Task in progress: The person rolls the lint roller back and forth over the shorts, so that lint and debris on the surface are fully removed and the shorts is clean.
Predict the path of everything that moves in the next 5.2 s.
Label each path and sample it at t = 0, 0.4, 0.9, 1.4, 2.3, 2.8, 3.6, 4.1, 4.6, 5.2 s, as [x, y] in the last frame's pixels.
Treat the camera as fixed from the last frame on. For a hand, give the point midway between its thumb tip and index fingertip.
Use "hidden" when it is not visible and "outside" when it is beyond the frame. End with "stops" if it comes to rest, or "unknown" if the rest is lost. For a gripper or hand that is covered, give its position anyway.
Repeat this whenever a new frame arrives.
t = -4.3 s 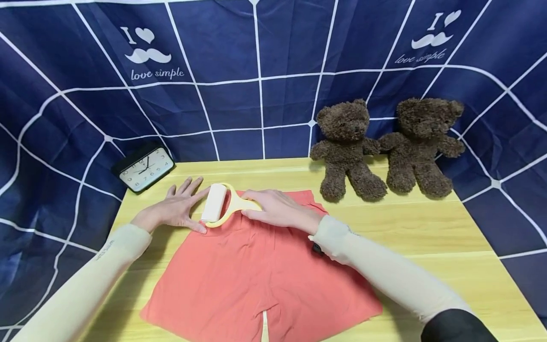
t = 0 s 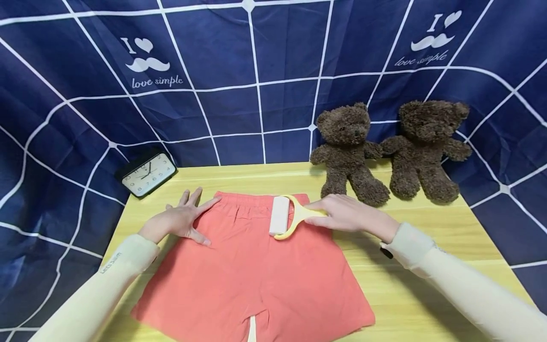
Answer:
yellow lint roller: [298, 214] [313, 212] [336, 214] [357, 221] [363, 223] [283, 236] [203, 249] [191, 248] [196, 250] [216, 254]
right hand: [310, 219] [329, 221] [349, 218] [373, 225] [383, 229] [302, 247] [225, 259] [211, 260] [218, 264] [236, 266]

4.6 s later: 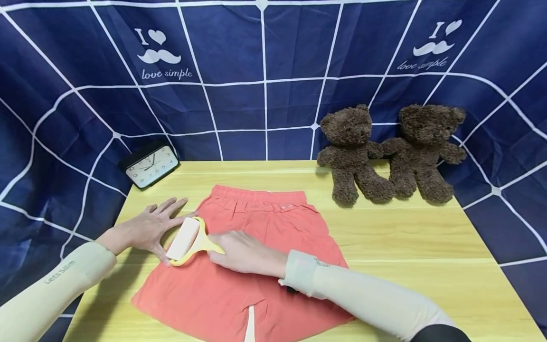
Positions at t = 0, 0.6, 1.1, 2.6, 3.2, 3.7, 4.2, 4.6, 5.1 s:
yellow lint roller: [201, 241] [221, 245] [238, 247] [302, 241] [335, 243] [359, 244] [391, 250] [414, 250] [349, 257]
left hand: [191, 241] [192, 241] [192, 241] [193, 242] [194, 241] [195, 241] [195, 241] [181, 246] [169, 270]
right hand: [222, 255] [240, 258] [255, 257] [318, 244] [350, 245] [378, 247] [410, 256] [437, 259] [377, 273]

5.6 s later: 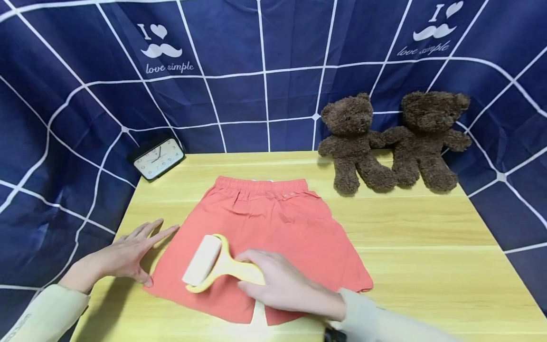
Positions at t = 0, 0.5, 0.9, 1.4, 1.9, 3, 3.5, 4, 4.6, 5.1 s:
yellow lint roller: [224, 264] [181, 266] [180, 266] [181, 266] [189, 269] [237, 277] [264, 275] [284, 274] [308, 270] [309, 270]
left hand: [172, 259] [174, 265] [173, 264] [173, 264] [173, 264] [174, 263] [174, 262] [175, 262] [181, 259] [271, 276]
right hand: [245, 277] [199, 280] [195, 278] [198, 277] [207, 281] [259, 287] [287, 280] [309, 277] [333, 274] [335, 273]

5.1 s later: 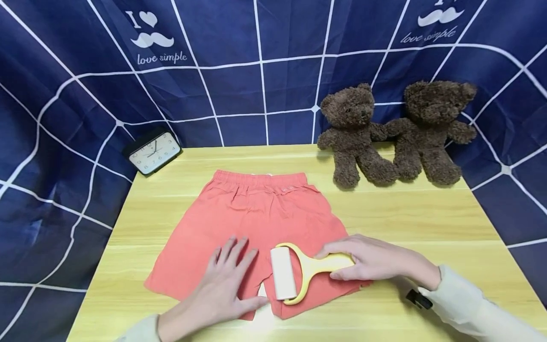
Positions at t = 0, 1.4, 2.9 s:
yellow lint roller: [307, 267] [337, 263] [397, 216]
left hand: [268, 273] [281, 281] [281, 283]
right hand: [333, 270] [362, 264] [426, 232]

